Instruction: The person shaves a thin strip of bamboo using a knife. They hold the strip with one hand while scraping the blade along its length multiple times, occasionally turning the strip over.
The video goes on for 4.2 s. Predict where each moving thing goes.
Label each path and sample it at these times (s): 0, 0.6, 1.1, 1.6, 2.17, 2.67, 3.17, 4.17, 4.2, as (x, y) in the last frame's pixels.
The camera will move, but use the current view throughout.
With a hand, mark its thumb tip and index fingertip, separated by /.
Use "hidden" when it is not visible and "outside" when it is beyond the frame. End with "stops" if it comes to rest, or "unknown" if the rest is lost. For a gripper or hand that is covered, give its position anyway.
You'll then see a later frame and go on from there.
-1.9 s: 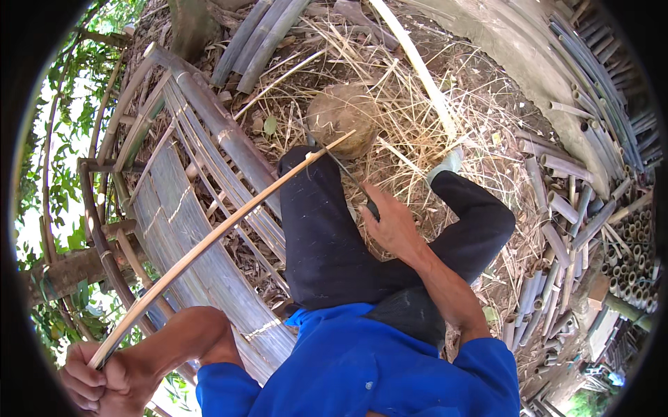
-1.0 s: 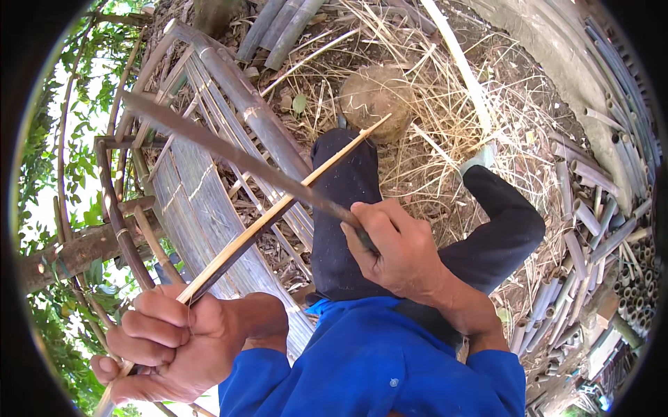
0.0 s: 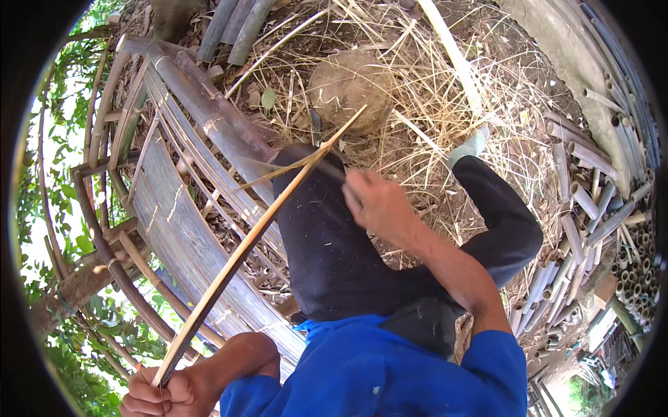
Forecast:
thin bamboo strip: (238, 256) (259, 244) (264, 292) (252, 306) (258, 272) (265, 254) (254, 274) (248, 293) (244, 299)
large knife with black handle: (324, 167) (391, 131) (322, 176) (230, 274) (323, 190) (349, 151) (381, 131) (247, 249) (240, 268)
right hand: (350, 189)/(354, 182) (392, 146)/(397, 144) (351, 218)/(368, 208) (326, 281)/(331, 272) (357, 214)/(362, 203) (367, 169)/(371, 163) (396, 164)/(401, 160) (336, 259)/(340, 249) (326, 266)/(331, 257)

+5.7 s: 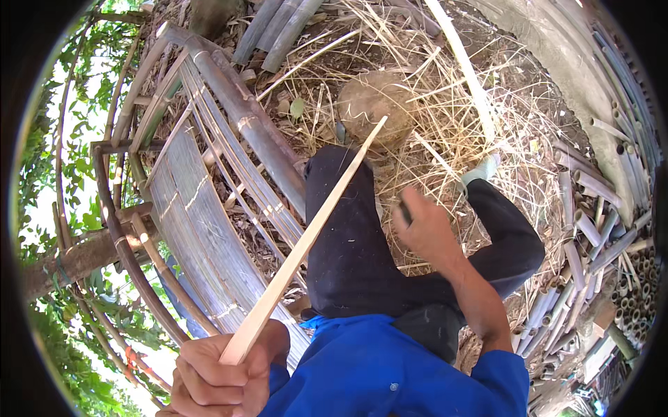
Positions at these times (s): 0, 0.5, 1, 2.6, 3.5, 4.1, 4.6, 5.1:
thin bamboo strip: (294, 257) (295, 251) (294, 260) hidden (288, 130) hidden (396, 30) (401, 122)
large knife with black handle: (395, 193) (258, 276) (279, 244) (408, 134) (414, 126) (497, 64) (366, 142) (479, 33)
right hand: (398, 207)/(408, 204) (358, 265)/(355, 245) (364, 237)/(366, 227) (402, 146)/(412, 140) (411, 137)/(423, 133) (489, 112)/(494, 120) (385, 181)/(431, 159) (506, 76)/(508, 101)

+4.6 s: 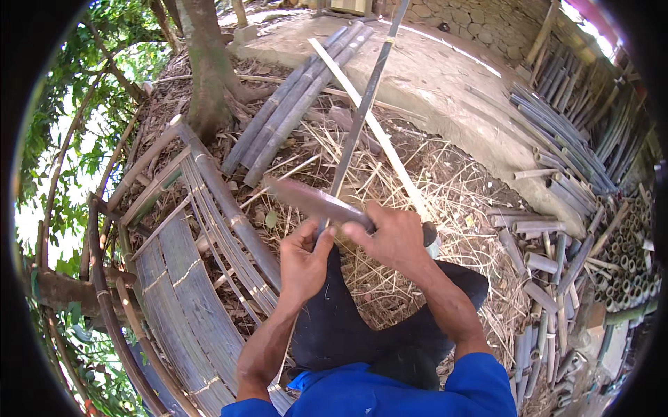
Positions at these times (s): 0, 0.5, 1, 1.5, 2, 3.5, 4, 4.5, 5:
thin bamboo strip: (349, 151) (353, 199) (354, 205) (359, 228) (352, 220) (373, 241) (381, 226) (356, 232) (353, 236)
large knife with black handle: (336, 211) (391, 144) (337, 266) (429, 159) (337, 259) (434, 178) (459, 143) (375, 220) (347, 248)
left hand: (327, 230)/(328, 214) (339, 269)/(339, 255) (339, 269)/(346, 258) (330, 305)/(338, 296) (332, 284)/(340, 281) (316, 339)/(316, 338) (295, 346)/(296, 348) (341, 279)/(342, 266) (339, 286)/(341, 278)
right hand: (348, 227)/(372, 219) (404, 163)/(417, 180) (353, 267)/(379, 258) (420, 182)/(436, 193) (352, 270)/(374, 256) (426, 190)/(439, 200) (458, 170)/(466, 182) (385, 237)/(398, 241) (370, 248)/(388, 248)

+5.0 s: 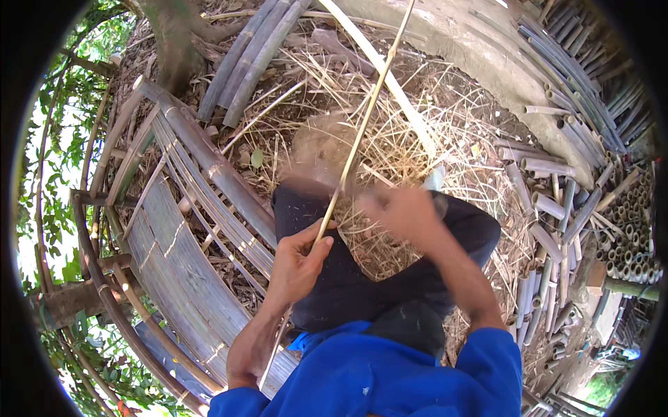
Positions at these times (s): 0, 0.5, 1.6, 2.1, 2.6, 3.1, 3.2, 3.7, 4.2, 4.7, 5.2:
thin bamboo strip: (344, 177) (357, 175) (349, 178) (355, 177) (362, 191) (350, 183) (359, 160) (362, 174) (367, 203) (350, 171) (361, 181)
large knife with black handle: (339, 191) (376, 155) (367, 156) (379, 142) (439, 89) (361, 177) (327, 218) (360, 184) (449, 108) (383, 153) (349, 198)
left hand: (331, 242)/(333, 230) (324, 268)/(328, 258) (327, 236)/(328, 232) (319, 260)/(319, 258) (287, 321)/(290, 315) (329, 254)/(329, 242) (334, 247)/(334, 236) (324, 277)/(322, 266) (302, 336)/(305, 326) (327, 256)/(334, 246) (335, 271)/(340, 259)
right hand: (366, 191)/(389, 187) (387, 173)/(399, 183) (370, 189)/(384, 192) (380, 169)/(394, 178) (443, 93)/(451, 122) (371, 192)/(381, 192) (354, 221)/(368, 213) (384, 184)/(395, 188) (450, 112)/(457, 141) (391, 169)/(400, 179) (372, 200)/(388, 196)

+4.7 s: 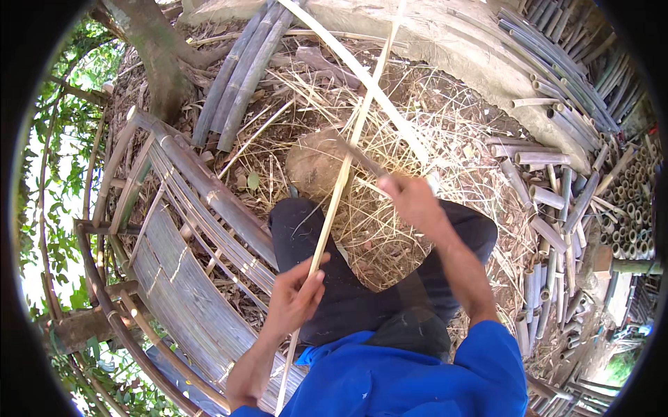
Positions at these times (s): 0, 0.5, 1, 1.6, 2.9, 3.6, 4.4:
thin bamboo strip: (338, 190) (350, 197) (384, 233) (344, 197) (349, 236) (249, 242) (221, 226)
large knife with black handle: (371, 167) (341, 215) (460, 88) (329, 235) (453, 143) (349, 193) (365, 237)
left hand: (323, 274)/(330, 263) (332, 288)/(336, 275) (313, 365)/(318, 356) (325, 253)/(337, 247) (263, 365)/(263, 355) (147, 329)/(168, 286) (112, 303)/(140, 261)
right hand: (380, 182)/(391, 190) (363, 215)/(380, 209) (462, 101)/(470, 128) (349, 248)/(370, 232) (443, 107)/(437, 126) (333, 195)/(328, 206) (368, 278)/(362, 241)

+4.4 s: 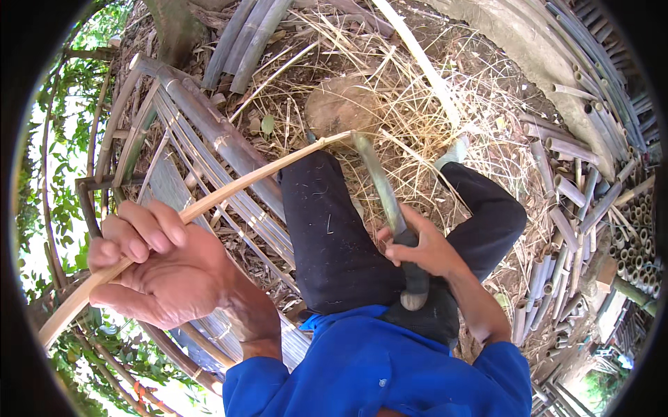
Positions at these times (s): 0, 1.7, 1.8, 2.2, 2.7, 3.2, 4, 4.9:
thin bamboo strip: (214, 198) (238, 180) (251, 198) (287, 222) (289, 205) (283, 196) (293, 198) (288, 211)
large knife with black handle: (388, 203) (342, 163) (343, 162) (334, 166) (284, 203) (353, 153) (336, 157) (277, 214)
left hand: (90, 314)/(112, 259) (68, 255)/(109, 248) (103, 335)/(140, 306) (189, 416)/(218, 370) (190, 393)/(202, 367) (166, 364)/(196, 301) (178, 378)/(216, 327) (196, 374)/(223, 327)
right hand: (387, 252)/(383, 207) (389, 209)/(395, 191) (373, 200)/(380, 182) (346, 194)/(354, 180) (353, 195)/(361, 186) (365, 175)/(372, 168) (357, 180)/(356, 169) (347, 218)/(346, 199)

